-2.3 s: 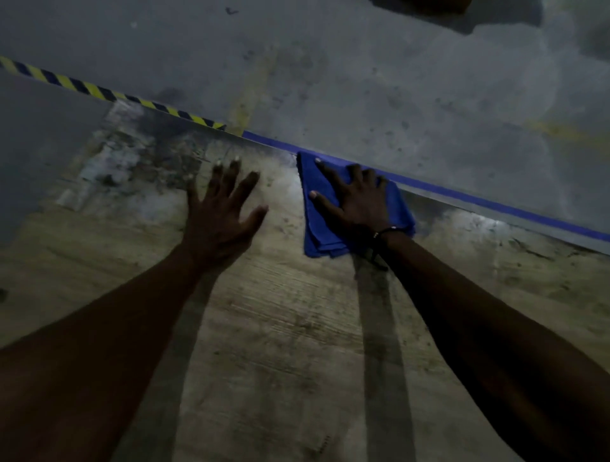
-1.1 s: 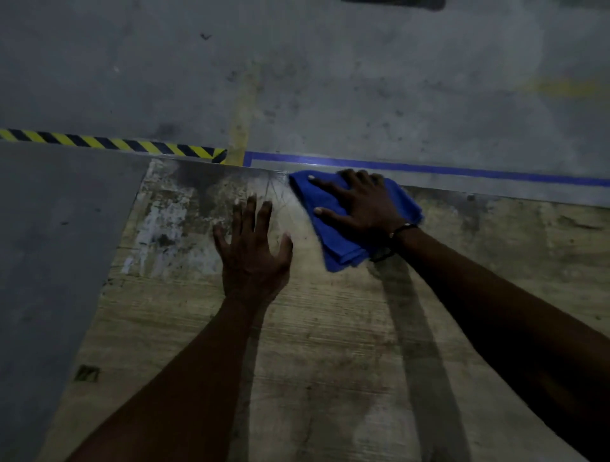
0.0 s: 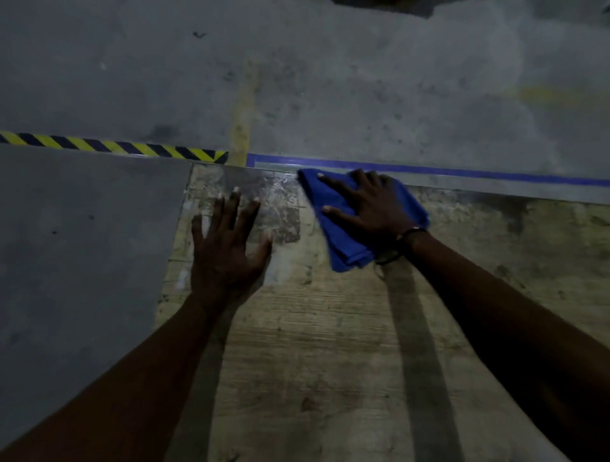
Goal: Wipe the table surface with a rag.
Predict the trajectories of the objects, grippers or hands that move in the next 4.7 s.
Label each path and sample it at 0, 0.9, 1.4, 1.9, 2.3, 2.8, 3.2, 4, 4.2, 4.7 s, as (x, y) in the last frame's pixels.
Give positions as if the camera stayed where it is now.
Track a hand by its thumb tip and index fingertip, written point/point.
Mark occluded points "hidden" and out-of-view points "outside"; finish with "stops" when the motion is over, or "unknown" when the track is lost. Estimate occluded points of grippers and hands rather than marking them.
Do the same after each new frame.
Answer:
blue rag: (358, 216) (378, 214) (280, 203) (219, 199) (204, 258) (192, 290) (193, 305) outside outside outside
left hand: (266, 238)/(252, 198) (237, 250)/(217, 205) (228, 252)/(205, 205) (163, 224)/(156, 211) (115, 248)/(113, 237) (95, 264)/(93, 246) (67, 285)/(69, 266) (57, 363)/(67, 329) (74, 373)/(98, 335) (150, 416)/(192, 386)
right hand: (328, 207)/(326, 171) (346, 202)/(347, 170) (243, 190)/(246, 158) (172, 189)/(188, 156) (166, 254)/(172, 210) (154, 281)/(179, 233) (148, 303)/(180, 250) outside/(132, 419) outside/(135, 460) outside

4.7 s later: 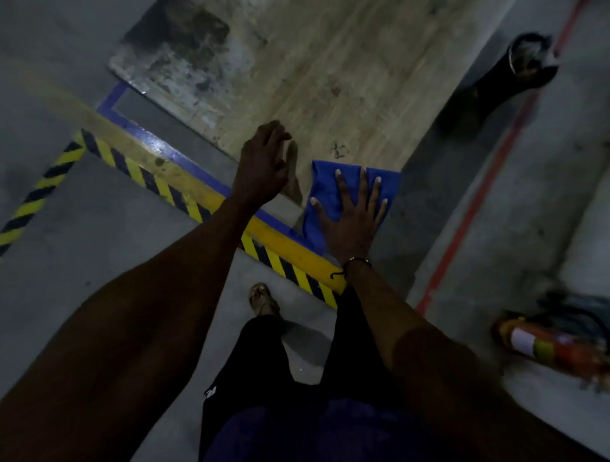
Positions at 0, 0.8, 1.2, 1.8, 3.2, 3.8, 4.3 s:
blue rag: (349, 208) (368, 173) (365, 179) (381, 150) (412, 105) (467, 23) (455, 44)
left hand: (286, 158)/(284, 142) (323, 146)/(322, 120) (324, 145)/(323, 116) (380, 71)/(382, 46) (394, 49)/(395, 27) outside outside
right hand: (315, 198)/(344, 171) (354, 152)/(387, 135) (353, 158)/(382, 142) (373, 130)/(402, 118) (406, 84)/(434, 76) outside (445, 24)/(469, 13)

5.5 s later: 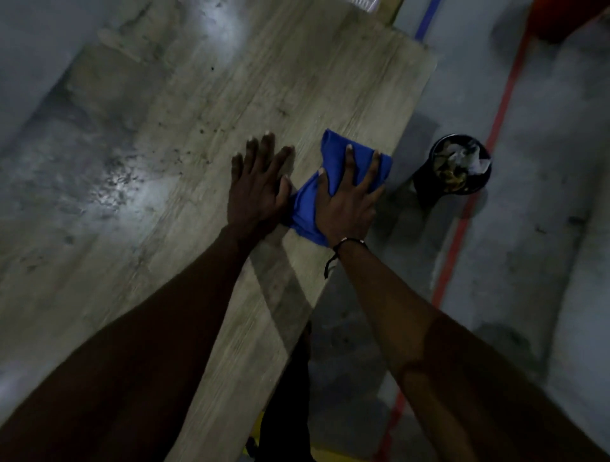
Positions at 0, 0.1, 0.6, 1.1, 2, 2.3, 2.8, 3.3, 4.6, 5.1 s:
blue rag: (340, 189) (347, 175) (353, 166) (356, 161) (380, 115) (393, 82) (314, 112) (238, 48) (303, 148) (169, 138)
left hand: (286, 176)/(284, 146) (304, 150)/(303, 122) (313, 137)/(310, 106) (314, 133)/(311, 102) (337, 87)/(335, 58) (336, 84)/(332, 60) (244, 116)/(217, 89) (193, 135)/(148, 117) (198, 138)/(153, 122) (111, 260)/(58, 265)
right hand: (322, 171)/(354, 151) (330, 158)/(361, 139) (337, 149)/(368, 128) (339, 138)/(373, 120) (363, 97)/(391, 78) (374, 67)/(402, 50) (275, 105)/(290, 67) (196, 52)/(201, 11) (271, 177)/(258, 130) (131, 164)/(119, 116)

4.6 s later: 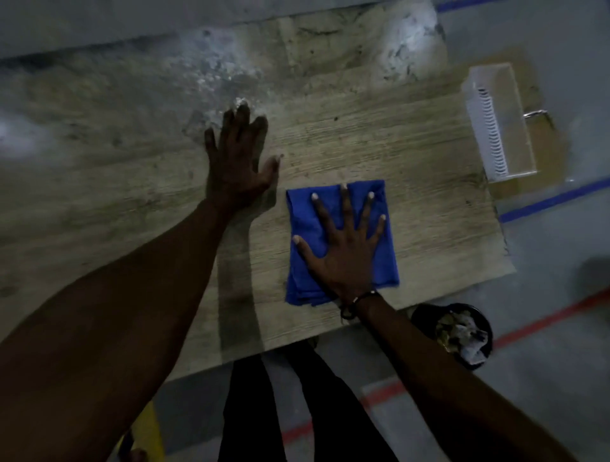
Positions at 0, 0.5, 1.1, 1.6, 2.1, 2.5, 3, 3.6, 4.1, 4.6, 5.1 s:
blue rag: (341, 242) (258, 138) (207, 258) (191, 287) (194, 285) (146, 192) hidden hidden hidden hidden hidden
left hand: (277, 159)/(259, 118) (131, 184)/(94, 153) (112, 182)/(98, 155) (115, 256)/(118, 234) (147, 259)/(138, 253) (70, 189)/(44, 181) unknown
right hand: (297, 239)/(323, 196) (212, 133)/(240, 92) (159, 261)/(187, 210) (207, 251)/(229, 220) (205, 225)/(213, 228) (184, 126)/(182, 114) unknown

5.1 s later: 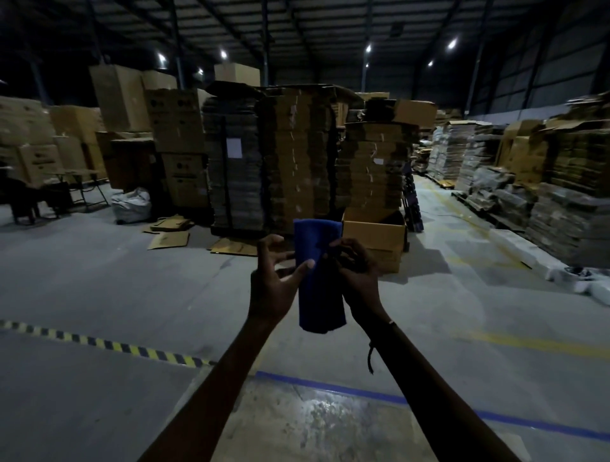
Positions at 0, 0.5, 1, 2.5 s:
blue rag: (320, 275) (338, 294) (368, 349) outside
left hand: (311, 263)/(283, 240) (323, 283)/(322, 263) (361, 365)/(352, 312) outside
right hand: (328, 260)/(328, 249) (347, 274)/(346, 257) (372, 361)/(378, 317) outside

